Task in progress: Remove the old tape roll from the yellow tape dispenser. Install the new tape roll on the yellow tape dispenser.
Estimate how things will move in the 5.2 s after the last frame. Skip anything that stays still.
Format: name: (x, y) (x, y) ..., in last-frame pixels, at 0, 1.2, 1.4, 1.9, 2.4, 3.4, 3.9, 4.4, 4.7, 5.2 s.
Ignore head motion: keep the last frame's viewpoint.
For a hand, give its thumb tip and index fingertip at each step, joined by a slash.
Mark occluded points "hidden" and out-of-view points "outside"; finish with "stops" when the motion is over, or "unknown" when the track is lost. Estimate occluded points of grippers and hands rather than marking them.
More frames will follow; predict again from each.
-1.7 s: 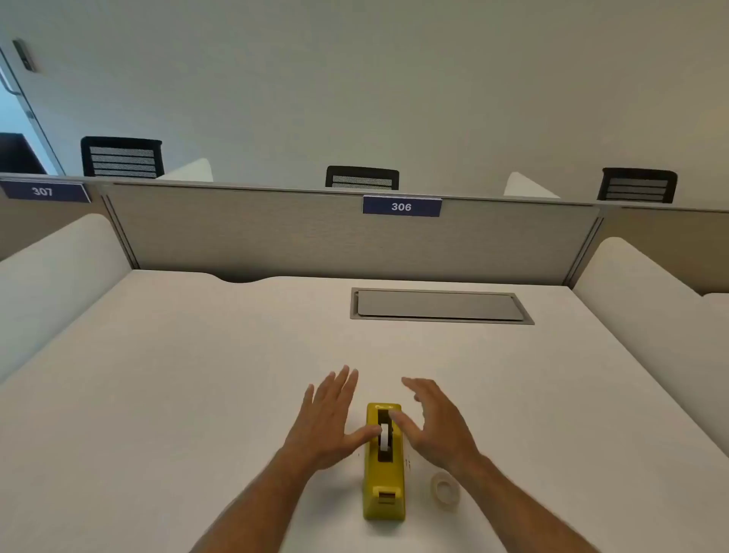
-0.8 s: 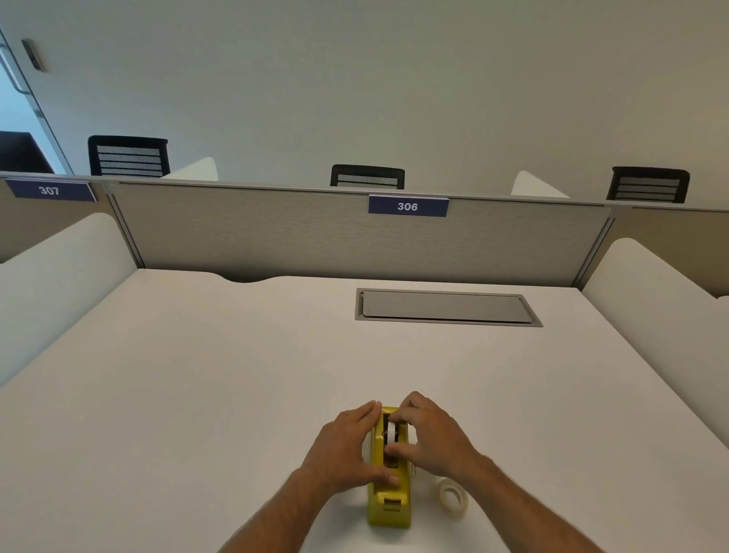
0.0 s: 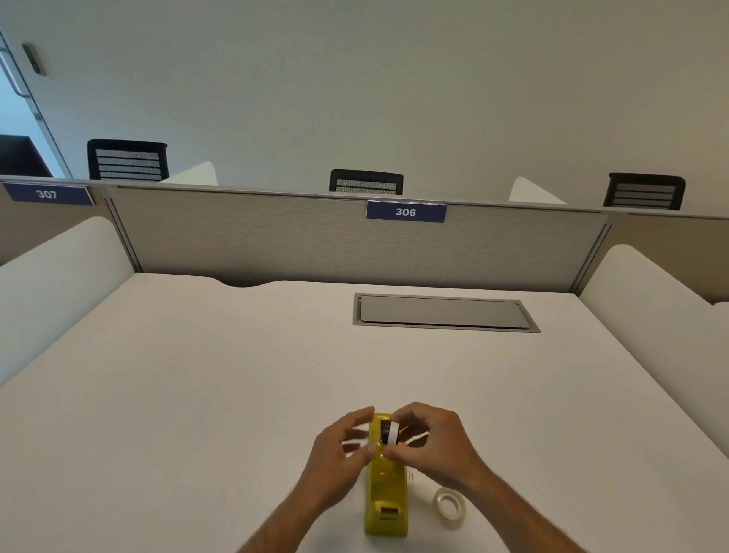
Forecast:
thin white tape roll: (393, 433) (393, 451) (394, 451) (404, 432) (441, 458) hidden hidden hidden hidden hidden
thick cream tape roll: (449, 507) (449, 507) (449, 507) (449, 507) (449, 507) (423, 466) (403, 442) (394, 446) (387, 439) (390, 440)
black tape spindle: (387, 433) (396, 451) (395, 451) (388, 438) (388, 435) (393, 442) (393, 441) (391, 445) (383, 439) (386, 439)
left hand: (378, 444)/(378, 409) (394, 451)/(402, 439) (393, 453)/(401, 440) (382, 441)/(390, 425) (383, 443)/(383, 426) (389, 447)/(388, 430) (388, 446)/(394, 425) (386, 449)/(392, 428) (376, 449)/(385, 416) (374, 450)/(373, 431)
right hand: (383, 455)/(388, 427) (389, 460)/(392, 441) (389, 460)/(392, 442) (403, 432)/(405, 424) (445, 461)/(444, 458) (414, 485)/(417, 450) (401, 463)/(400, 423) (390, 465)/(392, 430) (381, 456)/(387, 424) (382, 453)/(389, 423)

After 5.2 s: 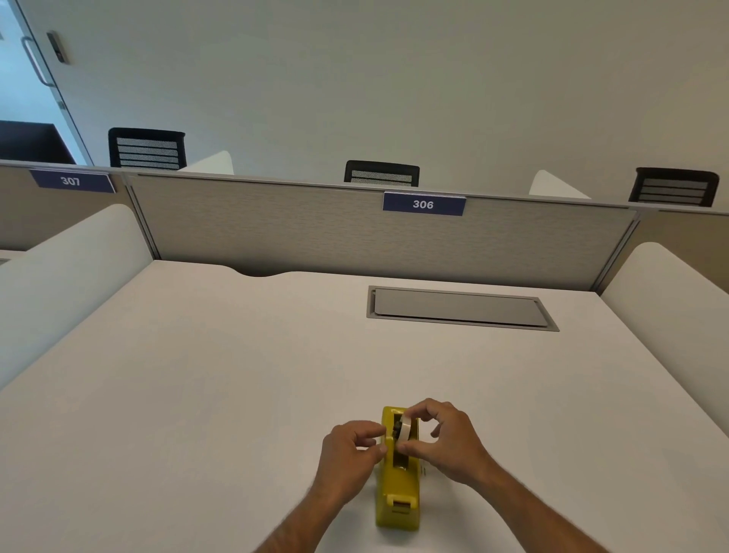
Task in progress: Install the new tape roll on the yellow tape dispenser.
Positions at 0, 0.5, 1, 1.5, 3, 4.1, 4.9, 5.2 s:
left hand: (387, 444)/(386, 424) (395, 445)/(393, 427) (391, 449)/(392, 424) (397, 450)/(396, 422) (405, 457)/(401, 420) (412, 458)/(402, 424) stops
right hand: (396, 447)/(403, 418) (396, 452)/(401, 419) (395, 457)/(397, 423) (393, 460)/(395, 424) (402, 439)/(396, 432) stops

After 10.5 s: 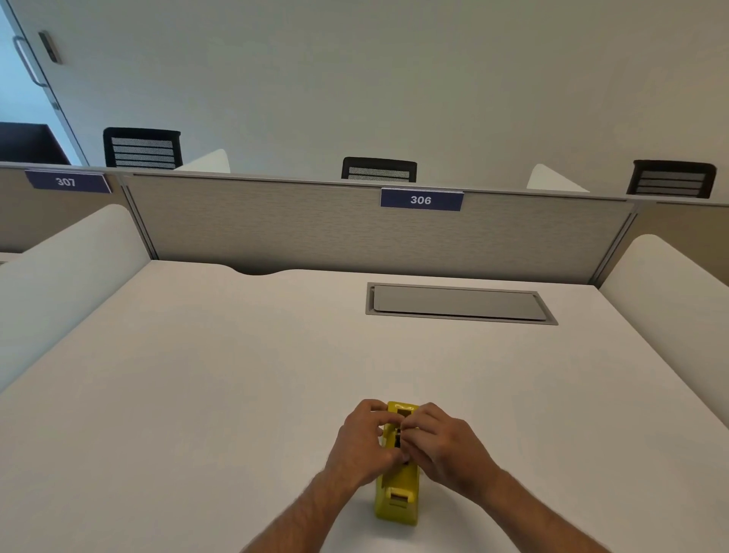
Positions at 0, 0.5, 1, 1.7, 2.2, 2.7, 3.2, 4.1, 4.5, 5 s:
left hand: (413, 453)/(405, 414) (412, 473)/(399, 410) (408, 475)/(393, 405) (401, 474)/(391, 403) (401, 472)/(392, 403) (411, 474)/(404, 412) (410, 467)/(406, 409) (408, 454)/(404, 409) (405, 450)/(405, 408) (407, 446)/(406, 406)
right hand: (402, 440)/(405, 443) (407, 436)/(407, 435) (404, 448)/(407, 451) (403, 489)/(406, 488) (407, 482)/(408, 479) (413, 441)/(407, 439) (406, 450)/(402, 421) (406, 437)/(403, 436) stops

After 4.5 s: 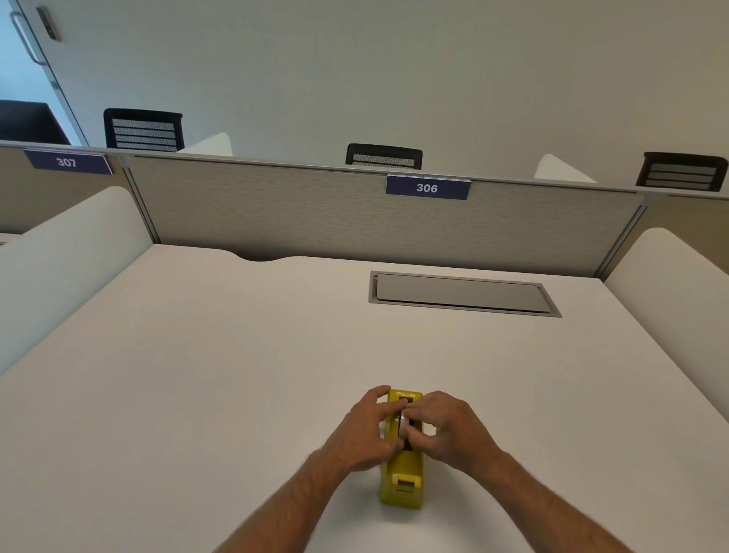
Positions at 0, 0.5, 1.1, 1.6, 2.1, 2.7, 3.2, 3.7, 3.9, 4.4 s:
left hand: (407, 437)/(407, 396) (409, 433)/(408, 394) (410, 437)/(407, 396) (411, 436)/(410, 397) (414, 436)/(409, 398) (411, 445)/(410, 403) (409, 447)/(409, 403) (400, 460)/(403, 392) stops
right hand: (407, 424)/(406, 424) (410, 424)/(407, 423) (406, 426)/(406, 424) (408, 426)/(410, 428) (410, 429)/(407, 417) (412, 418)/(410, 415) (412, 430)/(412, 431) (407, 450)/(409, 452) (408, 454)/(410, 457) (407, 486)/(410, 479)

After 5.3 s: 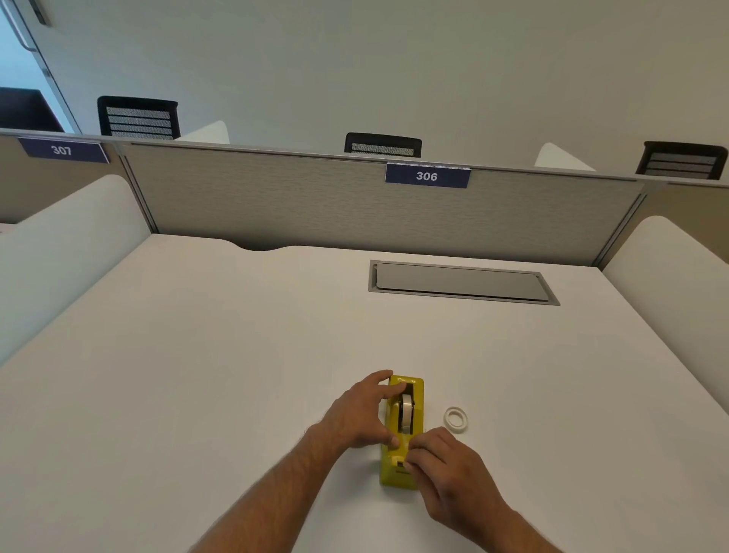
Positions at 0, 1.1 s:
right hand: (408, 464)/(409, 461) (406, 482)/(412, 460)

